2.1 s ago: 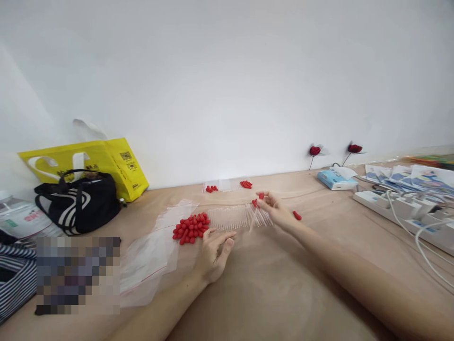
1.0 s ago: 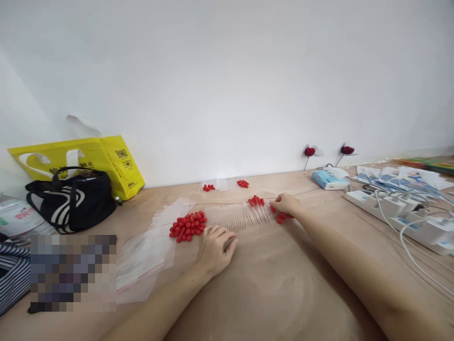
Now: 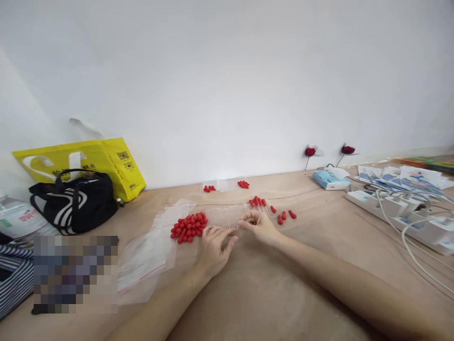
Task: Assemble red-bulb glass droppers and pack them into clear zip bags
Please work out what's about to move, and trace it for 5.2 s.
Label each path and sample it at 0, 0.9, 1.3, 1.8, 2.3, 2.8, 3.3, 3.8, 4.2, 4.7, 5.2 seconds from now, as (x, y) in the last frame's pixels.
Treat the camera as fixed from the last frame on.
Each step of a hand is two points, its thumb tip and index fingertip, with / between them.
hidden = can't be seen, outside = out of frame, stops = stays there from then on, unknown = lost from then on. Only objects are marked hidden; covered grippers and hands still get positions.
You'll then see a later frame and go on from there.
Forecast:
red rubber bulb: (273, 208) (272, 204) (247, 227) (246, 231) (247, 234) (248, 239) (247, 240) (246, 228) (257, 200) (269, 198) (270, 201)
clear glass dropper tube: (235, 228) (235, 230) (232, 231) (232, 232) (235, 236) (235, 239) (234, 241) (234, 235) (253, 220) (271, 212) hidden
left hand: (235, 238)/(236, 233) (229, 235)/(234, 233) (227, 234)/(231, 235) (227, 236)/(233, 234) (225, 238)/(236, 237) (226, 241)/(239, 239) (228, 243)/(239, 241) (231, 238)/(236, 237) (233, 240)/(236, 230) stops
right hand: (237, 223)/(241, 224) (272, 205)/(276, 211) (248, 231)/(243, 226) (246, 235)/(241, 234) (245, 238)/(244, 239) (243, 243)/(243, 243) (243, 244)/(243, 246) (240, 236)/(238, 230) (257, 202)/(257, 196) (267, 200)/(268, 198) (266, 205)/(268, 205)

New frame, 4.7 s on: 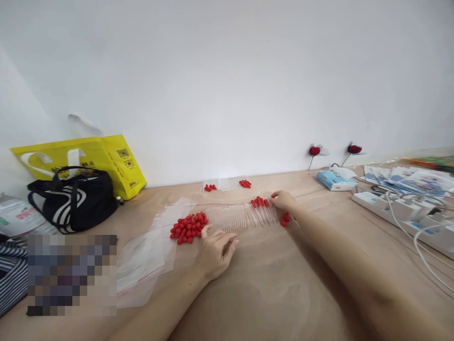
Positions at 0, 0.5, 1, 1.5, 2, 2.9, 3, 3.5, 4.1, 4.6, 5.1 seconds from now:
red rubber bulb: (272, 198) (273, 202) (273, 205) (275, 205) (278, 202) (282, 206) stops
clear glass dropper tube: (273, 213) hidden hidden hidden (277, 225) (282, 220) stops
red rubber bulb: (283, 222) (283, 222) (283, 222) (283, 222) (283, 222) (286, 218) (286, 217) (246, 237) (248, 242) (250, 244) (250, 246)
clear glass dropper tube: hidden hidden hidden hidden hidden (273, 228) (276, 236) (230, 240) (235, 242) (237, 244) (237, 246)
left hand: (235, 242)/(238, 240) (236, 242)/(239, 244) (236, 242)/(239, 244) (235, 242)/(238, 245) (236, 242)/(239, 245) (275, 244)/(274, 238) (268, 243)/(267, 240) (222, 243)/(228, 243) (226, 243)/(236, 241) (228, 244)/(238, 244) (230, 248)/(238, 247)
right hand: (269, 200)/(271, 199) (268, 205)/(270, 205) (268, 203)/(267, 202) (268, 201)/(270, 206) (272, 207)/(272, 211) (283, 222)/(289, 227) (283, 221)/(288, 224) (247, 242)/(243, 240) (246, 246)/(245, 247) (247, 248)/(246, 250) (247, 250)/(245, 250)

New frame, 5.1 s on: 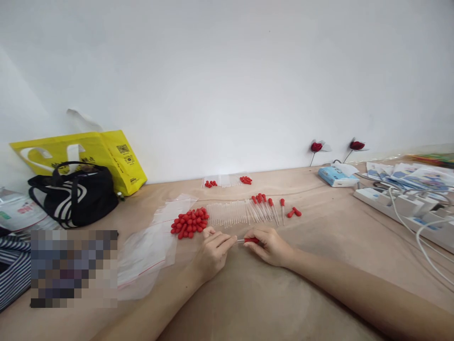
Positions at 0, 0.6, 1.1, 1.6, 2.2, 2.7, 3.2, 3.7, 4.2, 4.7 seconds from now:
red rubber bulb: (250, 241) (252, 229) (279, 191) (278, 198) stops
clear glass dropper tube: (237, 241) (239, 238) (277, 209) (278, 213) stops
red rubber bulb: (290, 214) (290, 214) (290, 214) (290, 214) (290, 214) (290, 214) (287, 210) (248, 233) (248, 234) (245, 236)
clear glass dropper tube: hidden hidden hidden hidden (285, 232) (293, 249) (276, 229) (226, 234) (232, 235) (233, 237)
left hand: (230, 242)/(238, 242) (236, 245)/(242, 240) (237, 244)/(241, 242) (237, 243)/(241, 244) (236, 243)/(241, 244) (294, 250)/(289, 243) (273, 255)/(278, 240) (221, 237)/(226, 237) (225, 237)/(233, 237) (227, 239)/(237, 237)
right hand: (247, 245)/(245, 245) (245, 234)/(245, 226) (276, 194)/(277, 190) (272, 205)/(274, 201) (273, 224)/(278, 215) (288, 214)/(289, 212) (289, 213)/(286, 211) (250, 236)/(250, 234) (247, 237)/(245, 237) (245, 239)/(243, 240)

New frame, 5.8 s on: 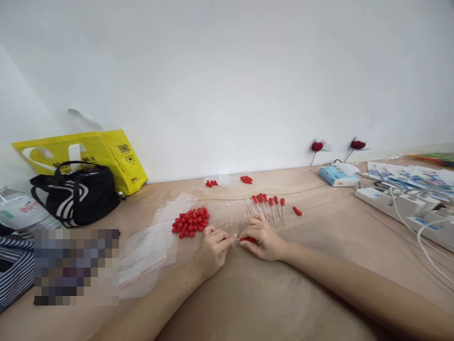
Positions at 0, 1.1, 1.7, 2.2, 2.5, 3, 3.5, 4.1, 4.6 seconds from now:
red rubber bulb: (248, 241) (257, 198) (275, 196) (273, 198) stops
clear glass dropper tube: (235, 241) (245, 219) (274, 212) (277, 213) (278, 214) hidden hidden (283, 214) (283, 214)
red rubber bulb: (297, 211) (297, 211) (297, 211) (297, 211) (297, 211) (297, 211) (297, 211) (297, 211) (277, 216)
left hand: (230, 241)/(243, 237) (231, 236)/(236, 229) (231, 235)/(238, 235) (233, 236)/(238, 238) (233, 236)/(238, 239) (233, 236)/(239, 239) (233, 238)/(239, 241) (233, 232)/(237, 231) (217, 222)/(219, 225)
right hand: (242, 243)/(242, 244) (255, 198)/(253, 197) (270, 196)/(272, 193) (269, 203)/(265, 197) (268, 202)/(267, 199) (271, 209)/(275, 210) (278, 211)/(280, 215) (257, 214)/(259, 221) (273, 210)/(274, 211)

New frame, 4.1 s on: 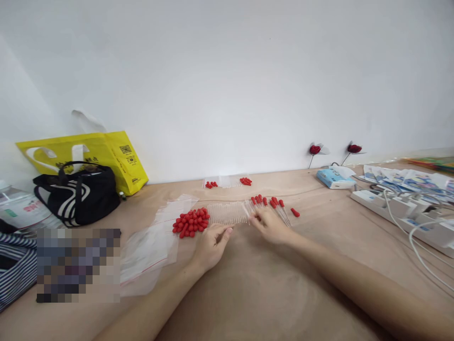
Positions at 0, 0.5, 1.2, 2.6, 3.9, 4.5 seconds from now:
red rubber bulb: (295, 212) (275, 217) (244, 224) (243, 231) (246, 231) (245, 235)
clear glass dropper tube: hidden (214, 221) (226, 231) (230, 233) (235, 232) (235, 236)
left hand: (232, 232)/(236, 231) (217, 222)/(219, 225) (225, 233)/(229, 234) (227, 236)/(234, 233) (231, 234)/(235, 232) (232, 237)/(237, 237)
right hand: (255, 215)/(257, 221) (271, 211)/(272, 212) (248, 226)/(242, 221) (239, 236)/(238, 237) (245, 234)/(241, 230) (244, 236)/(241, 236)

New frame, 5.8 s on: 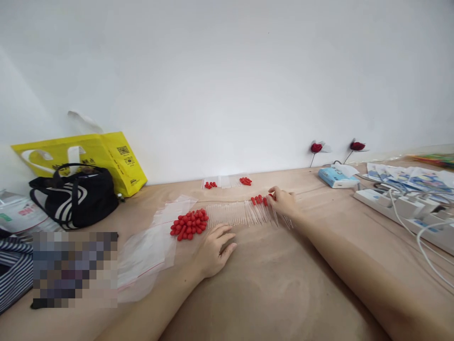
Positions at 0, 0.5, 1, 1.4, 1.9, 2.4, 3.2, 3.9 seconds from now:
red rubber bulb: (272, 195) (272, 201) (273, 202) stops
clear glass dropper tube: (274, 214) (275, 216) (277, 217) (279, 218) stops
red rubber bulb: hidden hidden hidden (204, 221) (220, 231) (225, 244) stops
clear glass dropper tube: hidden hidden hidden (264, 215) (246, 228) (243, 236) (241, 242) (241, 243)
left hand: (233, 245)/(237, 238) (233, 246)/(237, 241) (224, 233)/(224, 229) (209, 219)/(205, 219) (216, 235)/(218, 233) (230, 244)/(233, 241) (231, 241)/(232, 242) (234, 244)/(234, 247)
right hand: (268, 196)/(268, 194) (268, 204)/(268, 206) (264, 206)/(266, 208) (266, 205)/(270, 209) (255, 232)/(249, 231) (253, 236)/(249, 238) (249, 245)/(244, 246) (250, 244)/(246, 244)

